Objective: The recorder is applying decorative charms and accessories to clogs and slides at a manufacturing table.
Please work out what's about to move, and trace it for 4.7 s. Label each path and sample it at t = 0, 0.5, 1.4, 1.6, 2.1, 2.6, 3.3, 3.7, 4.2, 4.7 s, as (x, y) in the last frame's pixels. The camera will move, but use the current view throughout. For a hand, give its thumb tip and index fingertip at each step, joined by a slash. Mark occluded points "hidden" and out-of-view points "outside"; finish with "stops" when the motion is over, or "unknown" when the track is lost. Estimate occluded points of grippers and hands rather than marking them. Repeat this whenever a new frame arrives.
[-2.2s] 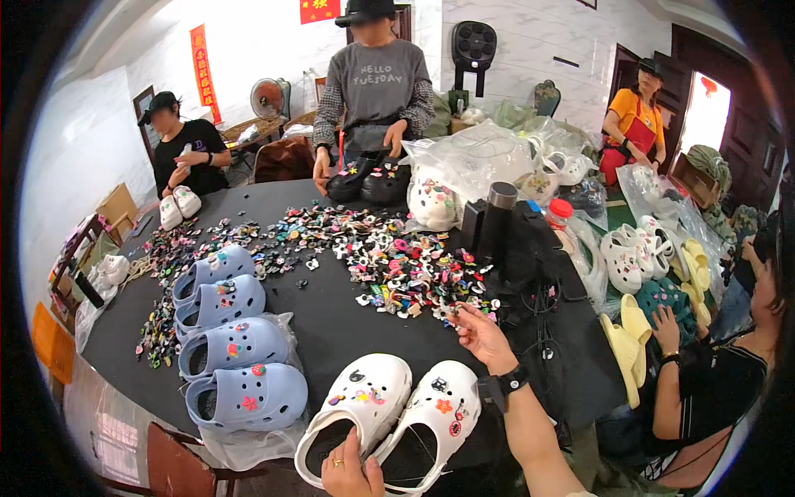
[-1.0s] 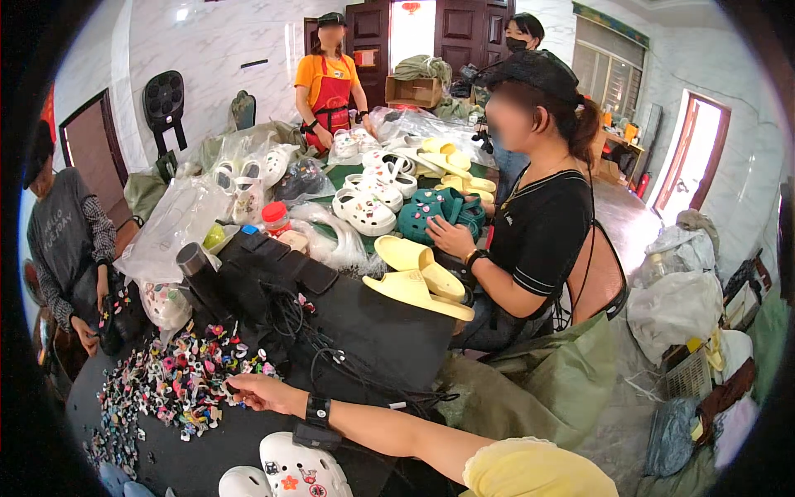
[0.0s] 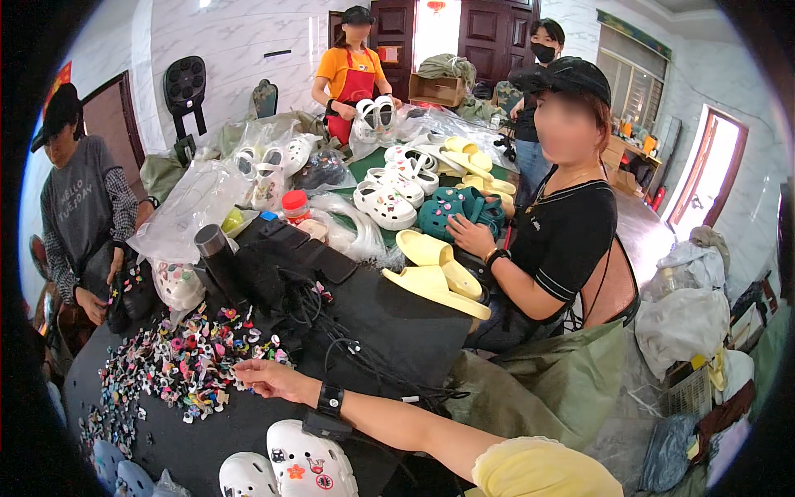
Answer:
white clog with planet charm: (248, 478) (248, 478) (248, 478) outside outside (202, 437) (213, 431) (216, 417) (215, 421) (206, 420)
small black charm: (236, 373) (243, 379) (250, 383) (260, 413) (267, 414) (247, 378) (230, 389) hidden hidden hidden
left hand: outside outside outside outside outside (202, 436)/(213, 428) (240, 454)/(235, 434) (237, 437)/(235, 429) (248, 443)/(223, 413) (250, 437)/(233, 416)
right hand: (239, 372)/(234, 372) (243, 369)/(242, 379) (255, 379)/(249, 381) (261, 412)/(257, 414) (272, 414)/(259, 416) (251, 385)/(243, 378) (235, 394)/(230, 388) (242, 419)/(238, 414) (237, 415)/(235, 409) (249, 411)/(248, 408)

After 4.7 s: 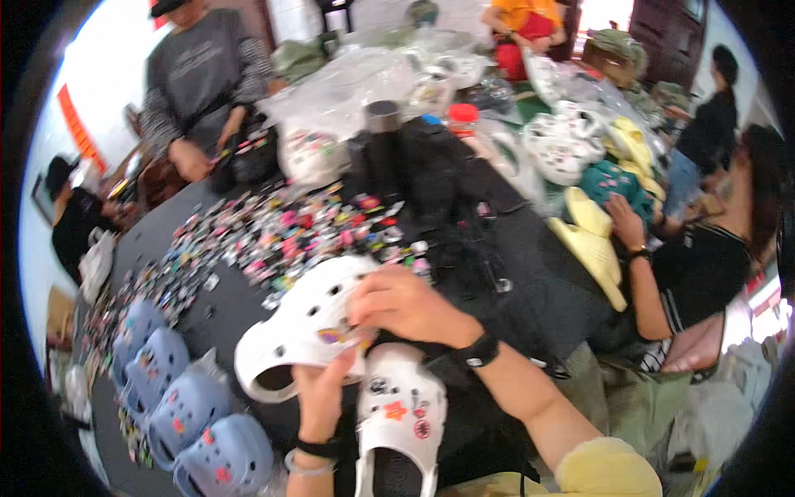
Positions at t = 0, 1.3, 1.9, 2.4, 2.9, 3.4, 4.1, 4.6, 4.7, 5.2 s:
white clog with planet charm: (311, 326) (301, 347) (303, 347) (296, 347) (301, 324) (304, 326) (290, 336) (283, 350) (284, 363) (302, 403)
left hand: (348, 354)/(334, 322) (371, 366)/(360, 347) (371, 375)/(355, 350) (361, 373)/(347, 344) (324, 339)/(316, 313) (361, 338)/(337, 304) (275, 326)/(305, 326) (286, 335)/(303, 326) (282, 352)/(295, 336) (344, 397)/(338, 383)
right hand: (363, 325)/(364, 320) (361, 337)/(356, 289) (359, 346)/(339, 261) (355, 331)/(328, 274) (387, 276)/(374, 251) (378, 283)/(367, 250) (429, 258)/(423, 229) (411, 263)/(402, 231) (417, 275)/(403, 246) (404, 264)/(395, 244)

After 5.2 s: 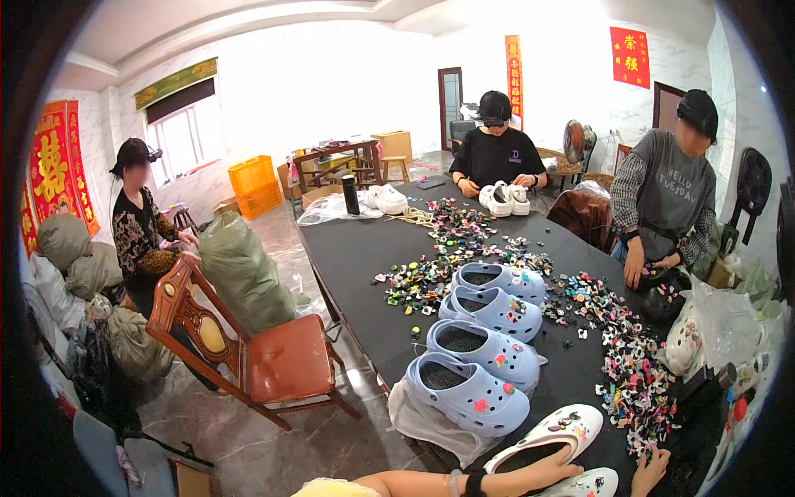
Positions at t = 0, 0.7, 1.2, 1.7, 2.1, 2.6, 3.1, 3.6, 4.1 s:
left hand: (578, 466)/(574, 459) outside/(534, 496) (541, 485)/(541, 479) (549, 490)/(544, 483) (547, 489)/(545, 478) (538, 483)/(543, 469) (543, 480)/(552, 467) (541, 478)/(549, 461) (541, 482)/(545, 468)
right hand: (645, 456)/(656, 443) (652, 453)/(655, 450) (658, 454)/(662, 449) (644, 458)/(646, 453) (661, 456)/(665, 448) (657, 449)/(659, 443) (625, 465)/(632, 452) (633, 453)/(634, 450) (532, 484)/(541, 486)

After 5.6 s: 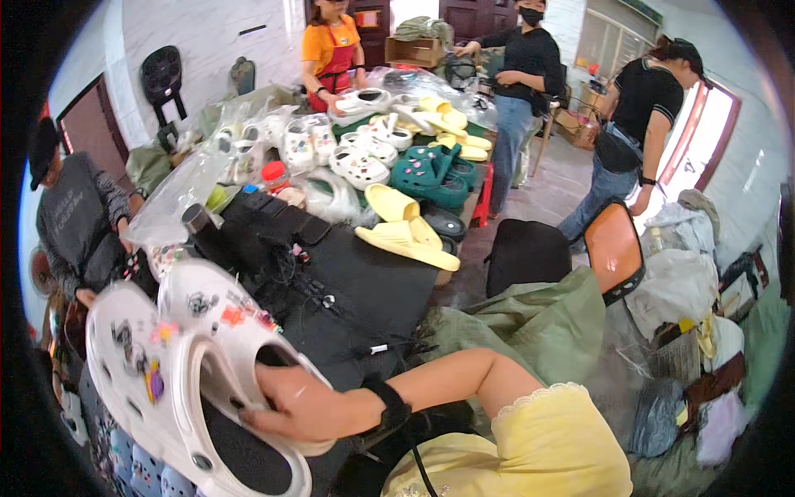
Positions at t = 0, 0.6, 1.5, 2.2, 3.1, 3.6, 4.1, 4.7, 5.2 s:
white clog with planet charm: (155, 385) (440, 239) (465, 86) (476, 105) (403, 263) (353, 257) (333, 125) (323, 135) hidden
white clog with orange flower charm: (236, 335) (493, 223) (443, 179) (540, 118) (449, 298) (416, 292) (330, 89) (340, 107) hidden
left hand: (267, 486)/(251, 485) (296, 453)/(277, 447) (295, 454)/(277, 450) (296, 455)/(279, 450) (293, 457)/(279, 450) (296, 460)/(281, 453) (292, 457)/(281, 451) (293, 456)/(280, 447) (301, 452)/(288, 448)
right hand: (251, 416)/(250, 384) (444, 254)/(431, 236) (496, 104)/(470, 95) (506, 120)/(484, 124) (439, 259)/(424, 259) (404, 271)/(405, 267) (340, 123)/(344, 121) (205, 454)/(201, 458) (208, 392)/(208, 396)

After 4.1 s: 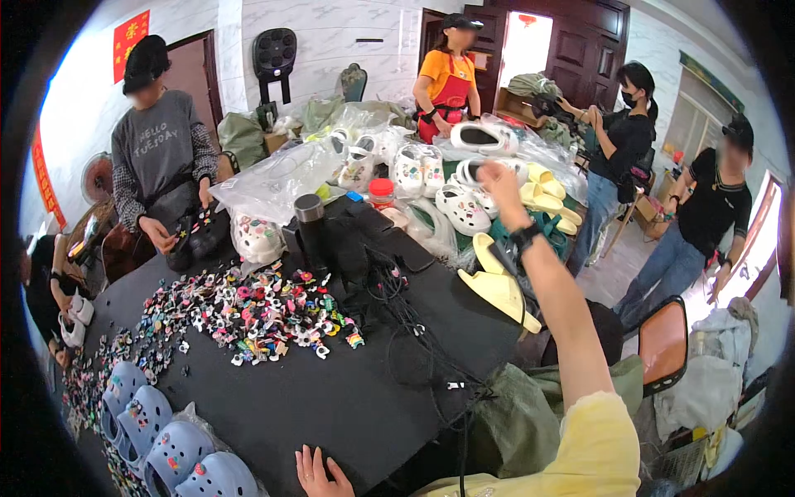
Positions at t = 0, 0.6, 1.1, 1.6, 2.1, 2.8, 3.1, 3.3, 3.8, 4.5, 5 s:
white clog with planet charm: (478, 171) (509, 192) hidden hidden hidden hidden hidden hidden hidden hidden hidden
white clog with orange flower charm: (483, 137) (531, 173) hidden hidden hidden hidden hidden hidden hidden hidden hidden
blue clog with strawberry and star charms: (217, 480) (217, 480) (217, 480) (217, 480) (227, 483) (267, 436) (261, 445) (261, 445) (285, 469) (281, 466) (281, 463)
blue clog with rainbow charm: (180, 454) (180, 454) (180, 454) (180, 454) (180, 454) (228, 480) (220, 482) (216, 473) (225, 472) (231, 484) (231, 484)
clear plastic bag: hidden hidden outside outside outside (269, 482) (260, 481) (260, 481) (274, 480) (260, 479) (260, 479)
small white charm: hidden hidden hidden hidden hidden hidden hidden hidden hidden (324, 329) (327, 371)
left hand: (329, 461)/(319, 452) (332, 461)/(321, 449) (338, 458)/(326, 451) (309, 491)/(295, 481) outside outside outside (262, 489)/(234, 483) outside (309, 480)/(302, 470) (314, 481)/(312, 476)
right hand: (480, 170)/(481, 168) (271, 445)/(258, 445) (262, 373)/(258, 376) (272, 370)/(269, 373) (274, 373)/(271, 376) (276, 354)/(269, 364) (271, 371)/(265, 366) (266, 387)/(254, 372) (271, 391)/(288, 405) (326, 328)/(328, 322) (331, 366)/(330, 352)

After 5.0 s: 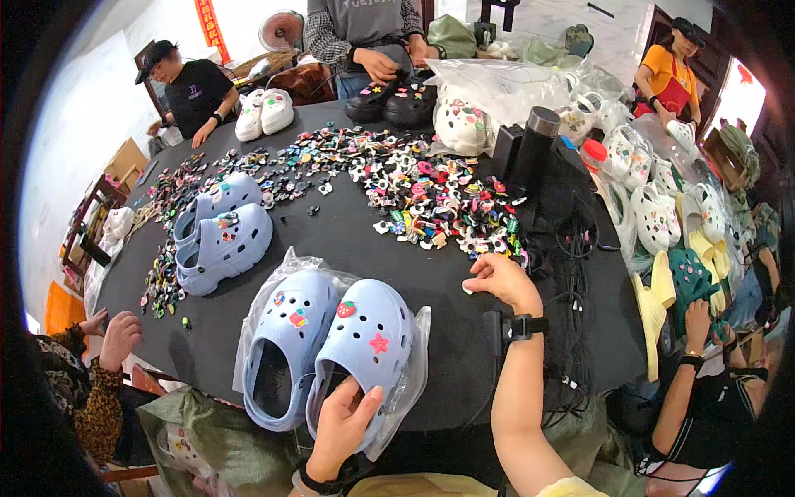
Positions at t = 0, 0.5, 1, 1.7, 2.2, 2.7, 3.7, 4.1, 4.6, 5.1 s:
small dark blue charm: hidden hidden (485, 250) (409, 279) (420, 305) (392, 333) (386, 335) (382, 340) (385, 346) hidden
left hand: (380, 392)/(380, 384) (384, 390)/(383, 376) (389, 394)/(378, 378) (320, 365)/(343, 349) (366, 368)/(378, 357) (412, 353)/(402, 336) (405, 360)/(397, 344) (398, 357)/(395, 344) (389, 345)/(390, 336) (394, 345)/(380, 332)
right hand: (472, 285)/(478, 272) (483, 262)/(489, 251) (482, 254)/(492, 246) (413, 279)/(412, 271) (424, 308)/(416, 294) (406, 334)/(405, 326) (397, 334)/(392, 328) (391, 333)/(388, 335) (406, 339)/(389, 342) (429, 260)/(430, 243)

